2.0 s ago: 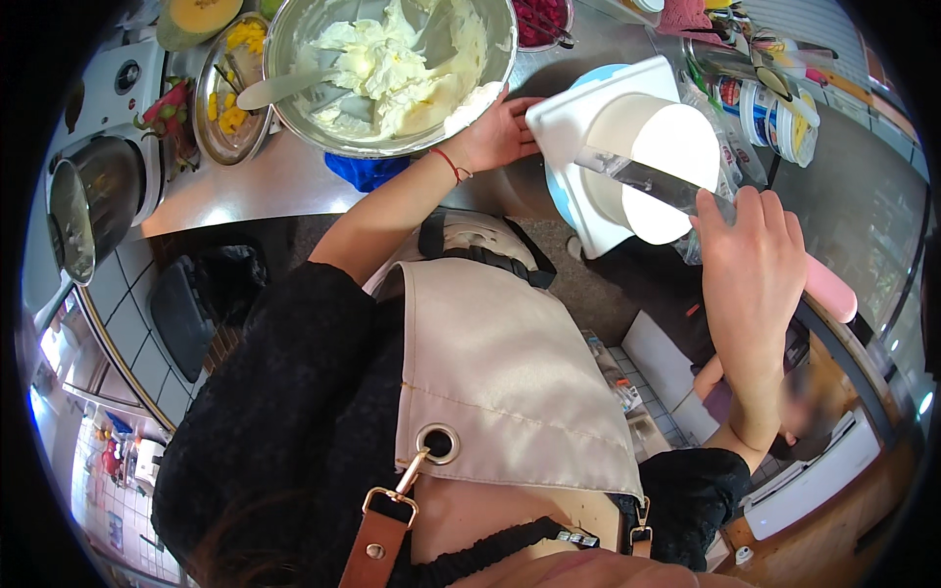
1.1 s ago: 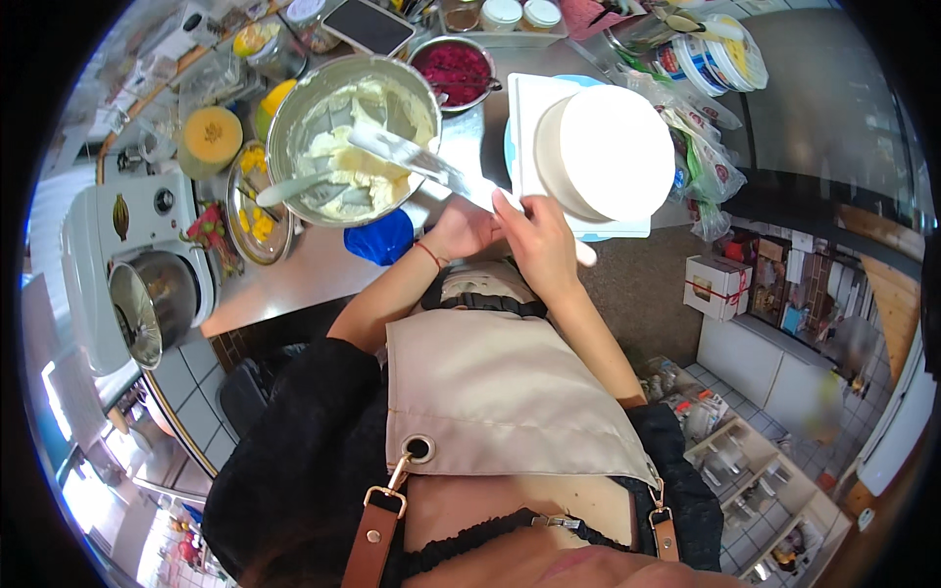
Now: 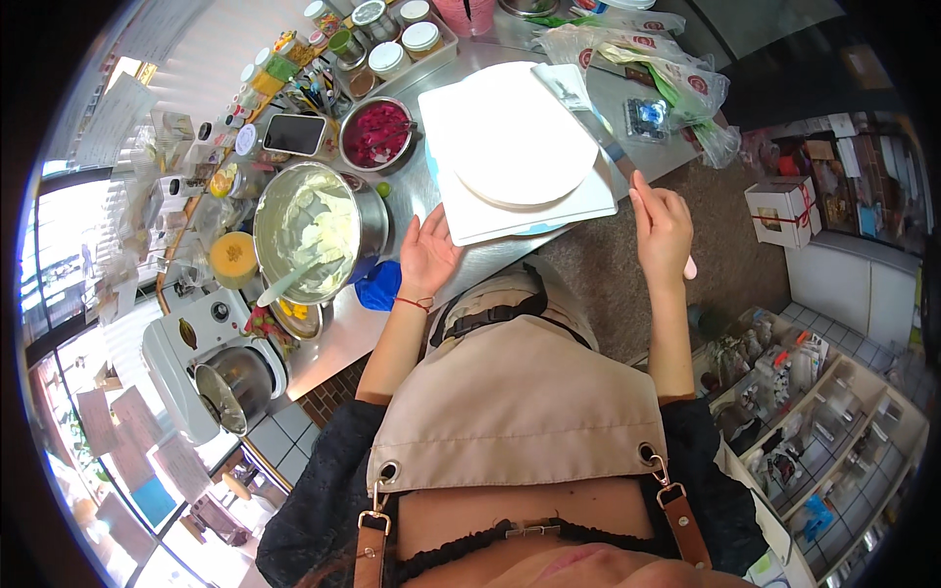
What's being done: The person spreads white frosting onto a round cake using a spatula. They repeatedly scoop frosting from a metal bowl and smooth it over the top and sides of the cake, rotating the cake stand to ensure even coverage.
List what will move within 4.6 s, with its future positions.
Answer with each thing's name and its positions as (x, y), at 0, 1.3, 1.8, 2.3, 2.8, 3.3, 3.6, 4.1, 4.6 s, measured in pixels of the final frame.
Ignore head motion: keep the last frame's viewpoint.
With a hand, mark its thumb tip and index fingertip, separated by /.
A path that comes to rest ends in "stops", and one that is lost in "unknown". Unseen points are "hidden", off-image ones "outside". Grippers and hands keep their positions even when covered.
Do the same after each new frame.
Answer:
metal icing spatula with pink handle: (619, 159) (620, 140) (622, 138) (590, 154) (571, 180) (581, 167) (621, 128) (622, 128) (602, 141)
left hand: (414, 216)/(447, 202) (431, 205)/(468, 202) (439, 208)/(473, 199) (417, 204)/(452, 191) (421, 204)/(458, 195) (417, 203)/(455, 192) (436, 201)/(475, 199) (435, 199)/(471, 197) (414, 199)/(448, 187)
right hand: (634, 194)/(637, 175) (635, 168)/(635, 149) (641, 168)/(640, 149) (622, 188)/(621, 167) (608, 200)/(603, 179) (611, 195)/(607, 173) (639, 162)/(638, 144) (637, 162)/(636, 144) (627, 173)/(622, 153)

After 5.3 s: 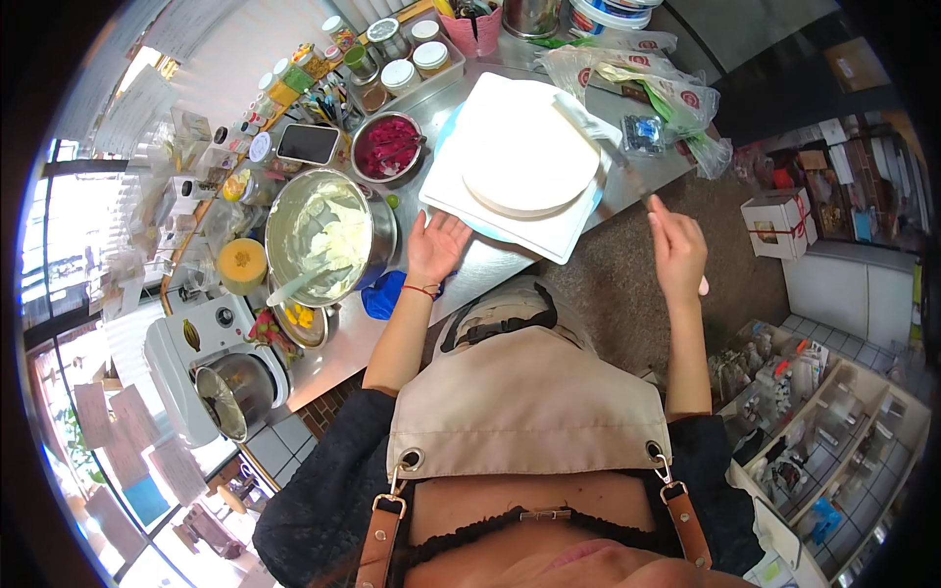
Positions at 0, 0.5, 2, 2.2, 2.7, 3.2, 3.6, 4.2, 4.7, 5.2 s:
metal icing spatula with pink handle: (637, 182) (571, 243) (564, 241) (622, 191) (546, 222) (442, 250) (663, 170) (612, 201) (605, 204) (613, 204)
left hand: (422, 210)/(452, 202) (480, 218)/(517, 216) (404, 186)/(447, 171) (409, 202)/(451, 191) (445, 221)/(479, 210) (439, 253)/(464, 245) (436, 243)/(442, 231) (458, 245)/(461, 248) (453, 235)/(454, 236) (468, 245)/(466, 248)
right hand: (649, 222)/(650, 203) (605, 269)/(605, 246) (588, 275)/(590, 252) (630, 233)/(633, 211) (568, 258)/(565, 238) (488, 271)/(466, 252) (649, 206)/(640, 199) (616, 223)/(621, 196) (614, 233)/(619, 206) (617, 231)/(620, 204)

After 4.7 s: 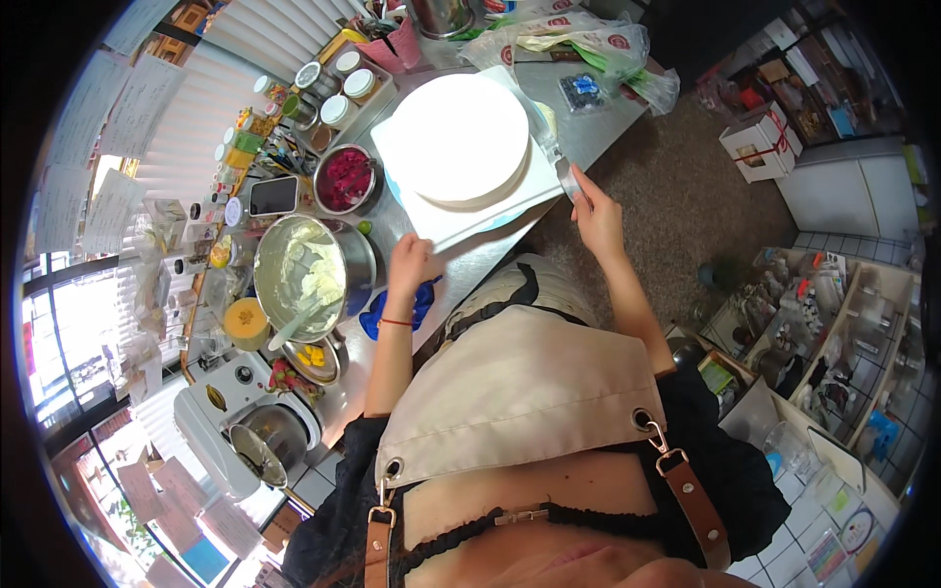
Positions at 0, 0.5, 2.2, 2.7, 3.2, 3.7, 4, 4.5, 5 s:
metal icing spatula with pink handle: (563, 169) (571, 167) (605, 145) (419, 266) (428, 303) (410, 302) (414, 285) (399, 301) (394, 314)
left hand: (430, 240)/(431, 241) (445, 246)/(445, 249) (428, 239)/(443, 223) (448, 299)/(453, 288) (455, 325)/(458, 318) (476, 356)/(476, 352) (423, 362)/(429, 354) (249, 305)/(257, 290) (240, 269)/(252, 273)
right hand: (580, 195)/(577, 167) (583, 192)/(578, 164) (594, 190)/(599, 162) (461, 265)/(420, 260) (457, 289)/(441, 288) (427, 291)/(411, 294) (433, 273)/(410, 271) (435, 281)/(423, 259) (445, 278)/(440, 252)

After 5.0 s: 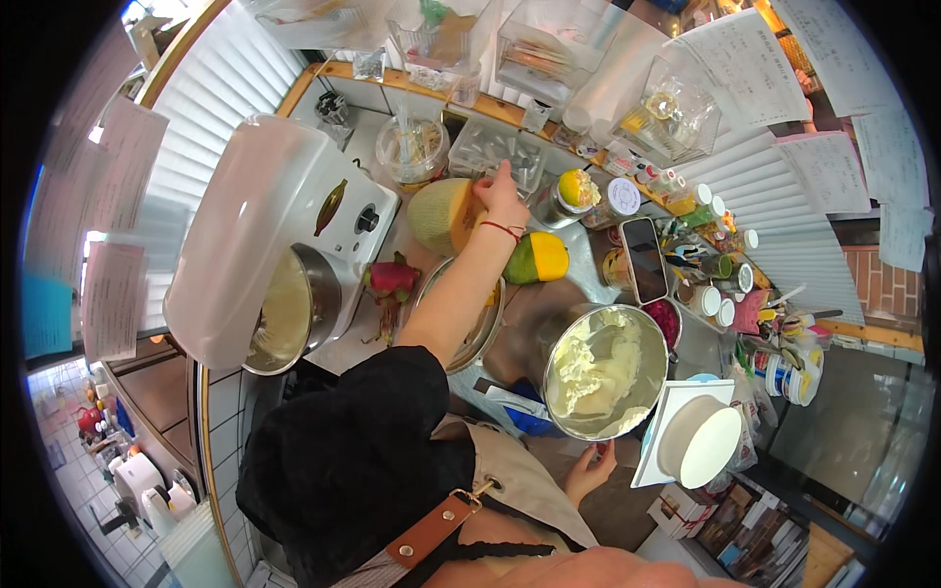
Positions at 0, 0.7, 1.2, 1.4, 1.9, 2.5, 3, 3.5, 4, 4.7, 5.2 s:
clear plastic box of piping tips: (496, 154) (437, 347) (406, 414) (409, 414) (414, 401) (411, 403) (467, 302) (492, 152) (541, 209) hidden hidden
small metal piping tip: hidden hidden hidden hidden (440, 406) (449, 428) (524, 455) (600, 468) (573, 507) outside outside
left hand: (502, 162)/(495, 177) (437, 364)/(420, 367) (388, 404)/(405, 401) (407, 406)/(407, 415) (405, 404)/(409, 405) (374, 409)/(407, 408) (440, 313)/(450, 305) (502, 152)/(496, 164) (529, 230)/(529, 211) outside outside
right hand: (592, 447)/(613, 438) (489, 435)/(498, 403) (438, 432)/(431, 390) (475, 391)/(475, 372) (444, 408)/(448, 397) (448, 429)/(454, 424) (524, 457)/(522, 457) (602, 471)/(599, 470) (571, 512)/(578, 512) outside outside

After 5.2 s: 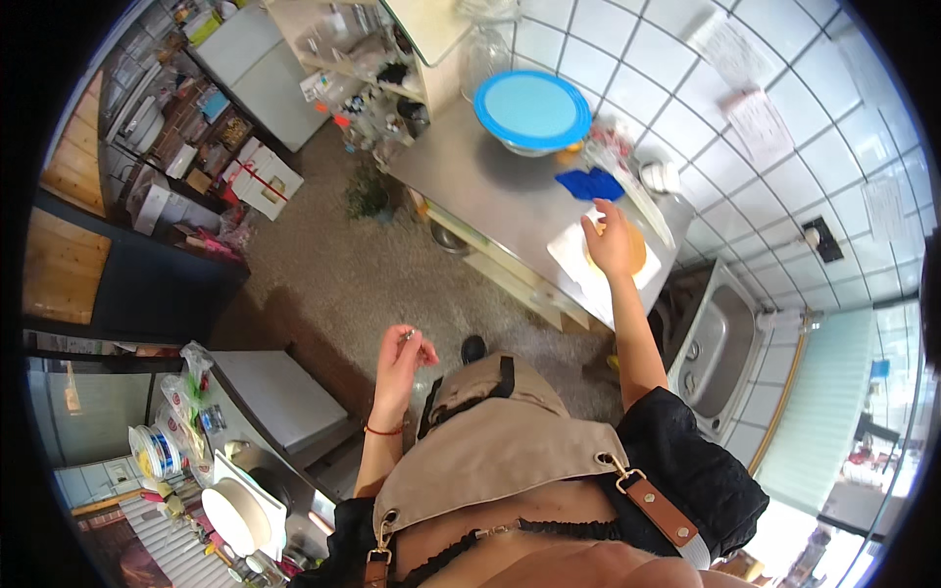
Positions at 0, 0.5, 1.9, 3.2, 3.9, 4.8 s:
clear plastic piping bag: (641, 198) (637, 193) (459, 351) (256, 550) outside outside
left hand: (414, 331)/(420, 334) (409, 333)/(411, 341) (425, 361)/(420, 374) (215, 534)/(211, 527) outside outside
right hand: (584, 219)/(597, 202) (605, 173)/(614, 159) (434, 299)/(426, 310) (325, 487)/(321, 491) (331, 580)/(332, 579) outside

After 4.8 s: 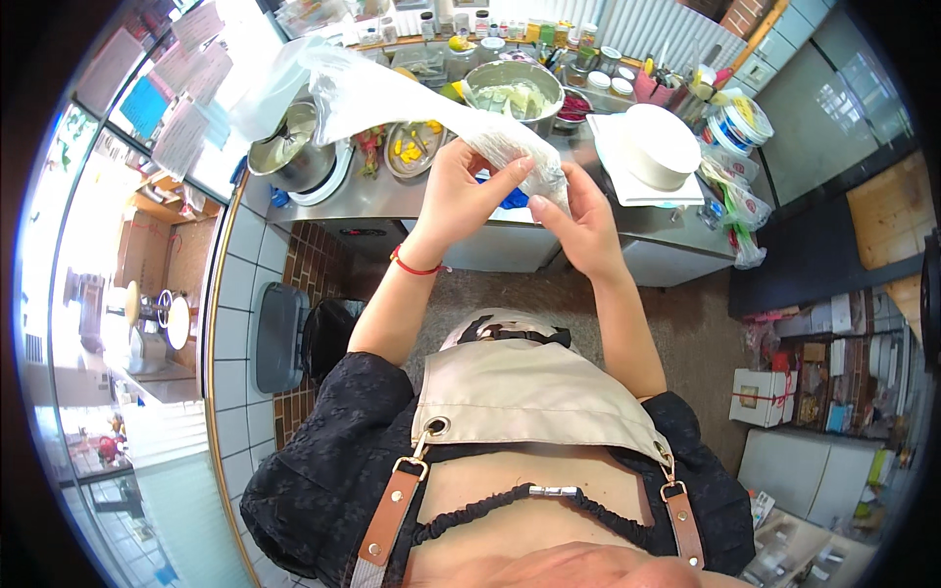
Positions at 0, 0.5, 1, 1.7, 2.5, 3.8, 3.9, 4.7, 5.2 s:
small metal piping tip: hidden hidden (514, 220) (494, 258) hidden hidden hidden hidden hidden
clear plastic piping bag: (419, 106) (409, 79) (391, 83) (447, 170) (527, 208) (340, 138) (341, 136) (357, 117) (355, 110)
left hand: (527, 164)/(526, 152) (516, 165)/(512, 149) (483, 148)/(477, 140) (421, 150)/(423, 137) (471, 248)/(479, 222) (346, 146)/(333, 135) (346, 143)/(335, 135) (362, 124)/(351, 117) (359, 115)/(350, 105)
right hand: (537, 199)/(534, 172) (519, 178)/(512, 161) (513, 192)/(488, 180) (487, 224)/(504, 231) (556, 186)/(541, 184) (542, 76)/(544, 65) (531, 86)/(542, 62) (551, 80)/(558, 76) outside

